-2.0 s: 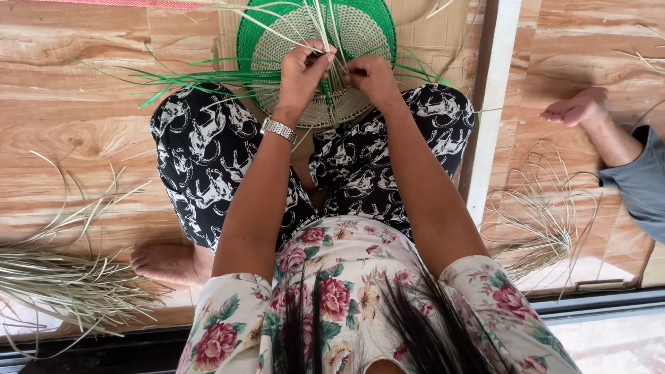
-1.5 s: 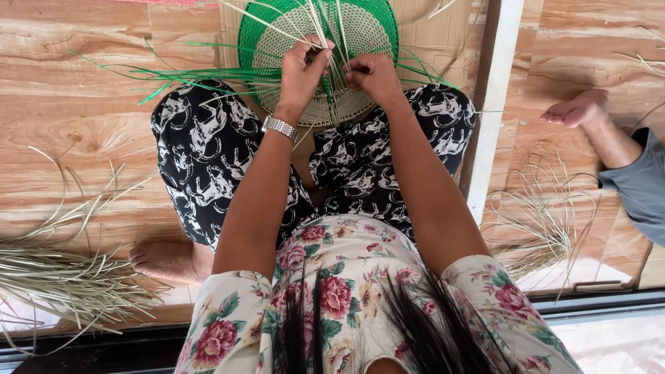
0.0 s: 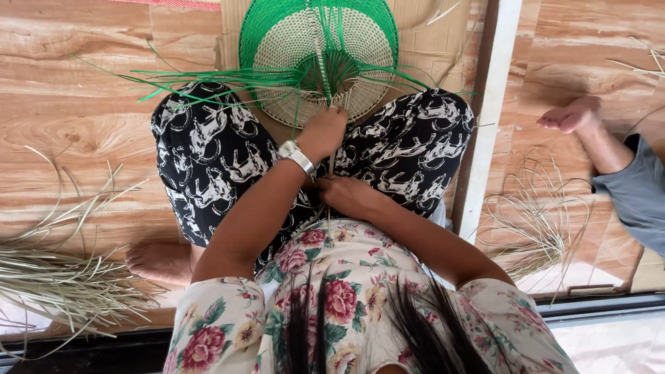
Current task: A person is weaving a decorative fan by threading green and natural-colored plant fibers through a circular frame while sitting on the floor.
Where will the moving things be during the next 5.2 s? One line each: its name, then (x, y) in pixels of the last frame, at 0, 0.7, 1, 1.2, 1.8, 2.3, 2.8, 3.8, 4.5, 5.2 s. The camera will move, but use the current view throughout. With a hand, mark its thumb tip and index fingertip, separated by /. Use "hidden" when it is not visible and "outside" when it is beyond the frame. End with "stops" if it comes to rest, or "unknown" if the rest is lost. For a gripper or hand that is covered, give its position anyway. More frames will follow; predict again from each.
left hand: (335, 120)/(342, 117) (342, 129)/(341, 129) (341, 131)/(341, 128) (342, 129)/(341, 128) (343, 131)/(341, 131) (344, 132)/(343, 131) (343, 131)/(343, 129) (345, 129)/(345, 129) (344, 129)/(344, 129) (350, 137)/(348, 139)
right hand: (330, 193)/(330, 198) (371, 98)/(369, 84) (372, 94)/(370, 72) (373, 92)/(369, 79) (371, 94)/(372, 88) (374, 87)/(367, 83) (378, 93)/(367, 74) (367, 98)/(372, 99) (373, 92)/(374, 88) (385, 83)/(394, 87)

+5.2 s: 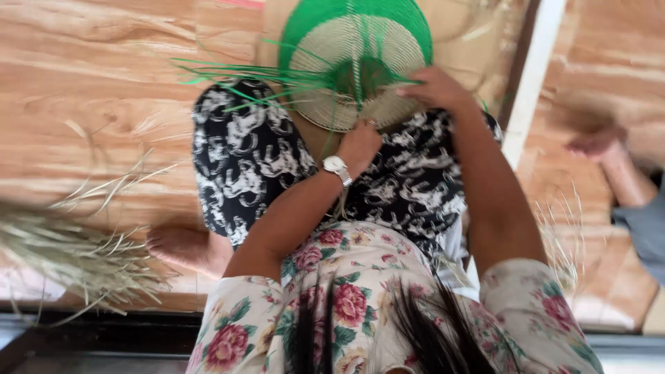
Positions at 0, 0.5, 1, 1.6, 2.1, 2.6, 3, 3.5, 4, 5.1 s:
bunch of cream weaving strands: (356, 151) (353, 124) (342, 154) (344, 168) stops
bunch of green weaving strands: (272, 75) (272, 75) (272, 75) (272, 75) (280, 68) (295, 67) (284, 71) (278, 70) (288, 61) (287, 66)
left hand: (370, 142)/(368, 144) (358, 136)/(359, 133) (356, 148)/(359, 142) (350, 69)/(353, 60) (331, 42)/(330, 52) (368, 30)/(399, 7) (333, 84)/(331, 77) (318, 66)/(317, 67) (320, 67)/(322, 51) (316, 85)/(313, 87)
right hand: (410, 90)/(418, 95) (471, 110)/(481, 116) (513, 106)/(510, 88) (365, 94)/(362, 90) (361, 84)/(359, 61) (353, 64)/(355, 64) (350, 55)/(352, 51) (344, 82)/(339, 69) (340, 81)/(339, 73) (340, 87)/(333, 74)

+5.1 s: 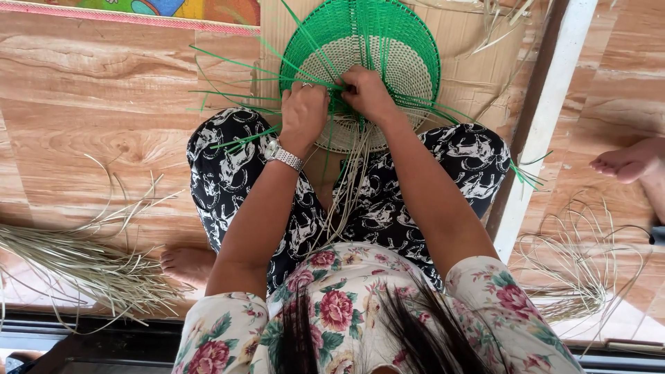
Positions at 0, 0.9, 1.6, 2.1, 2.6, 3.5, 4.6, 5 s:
round green and cream woven fan: (359, 75) (357, 75) (364, 71) (381, 66) (378, 67) (375, 70) stops
bunch of green weaving strands: (291, 81) (294, 73) (333, 52) (390, 30) (384, 21) (366, 34) (361, 33) (360, 33)
left hand: (323, 97)/(320, 99) (311, 91)/(312, 93) (344, 72)/(344, 62) (348, 94)/(346, 86) (367, 81)/(367, 67) (368, 70)/(356, 76) stops
right hand: (347, 98)/(340, 85) (342, 98)/(342, 88) (347, 74)/(352, 73) outside unknown

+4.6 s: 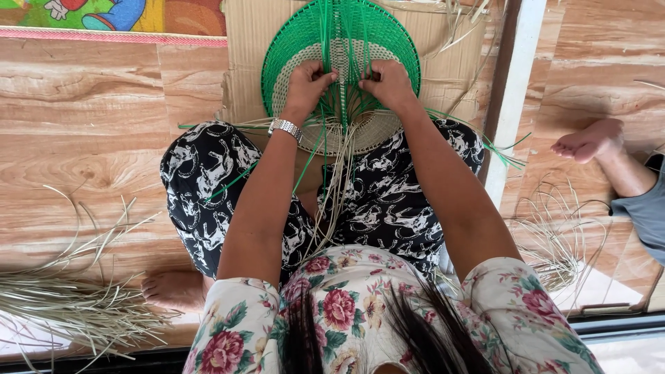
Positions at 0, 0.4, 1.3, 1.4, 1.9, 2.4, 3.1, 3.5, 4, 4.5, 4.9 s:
right hand: (363, 86)/(366, 82) (360, 85)/(368, 83) (375, 78)/(376, 75) (376, 80)/(377, 76) (367, 79)/(366, 69) (358, 81)/(366, 76) (354, 75)/(358, 73) (372, 93)/(384, 92) (379, 94)/(381, 95) (373, 104)/(382, 101) (380, 103)/(385, 101)

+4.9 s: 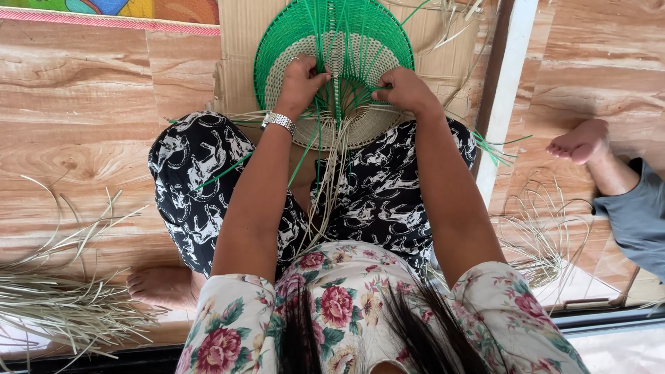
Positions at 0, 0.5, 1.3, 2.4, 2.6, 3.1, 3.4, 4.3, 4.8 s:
bunch of green weaving strands: (318, 39) (319, 39) (310, 32) (290, 48) (290, 48) (291, 48) (305, 42) (305, 37) (326, 32)
left hand: (326, 78)/(317, 78) (327, 78)/(318, 78) (324, 63)/(318, 64) (309, 85)/(298, 84) (308, 85)/(299, 84) (308, 88)/(300, 72) (303, 85)/(298, 68) (304, 69)/(301, 66) (320, 87)/(313, 75)
right hand: (377, 97)/(382, 96) (376, 97)/(385, 98) (363, 96)/(371, 78) (323, 74)/(324, 69) (322, 81)/(318, 70) (318, 80)/(320, 75) (317, 81)/(319, 73) (310, 88)/(317, 80) outside

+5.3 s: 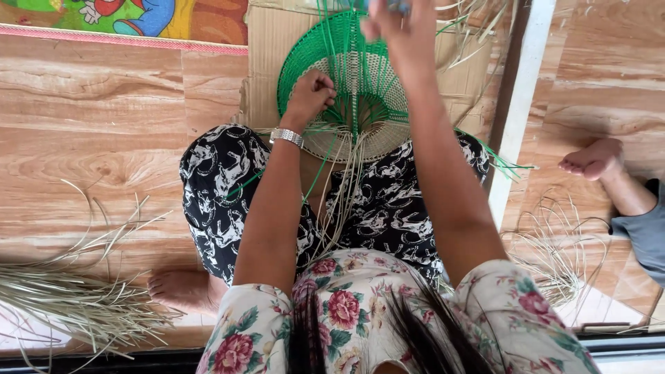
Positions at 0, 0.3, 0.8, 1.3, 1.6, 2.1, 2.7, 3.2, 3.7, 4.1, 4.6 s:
bunch of green weaving strands: (332, 53) (329, 54) (329, 54) (332, 53) (331, 39) (325, 23) (329, 56) stops
left hand: (329, 91)/(332, 86) (316, 103)/(311, 115) (316, 109)/(313, 114) (317, 110)/(316, 118) (319, 112)/(320, 122) (325, 119)/(316, 123) (315, 111)/(317, 117) (316, 101)/(309, 113) (320, 111)/(311, 116) (314, 111)/(312, 115) (320, 117)/(313, 122)

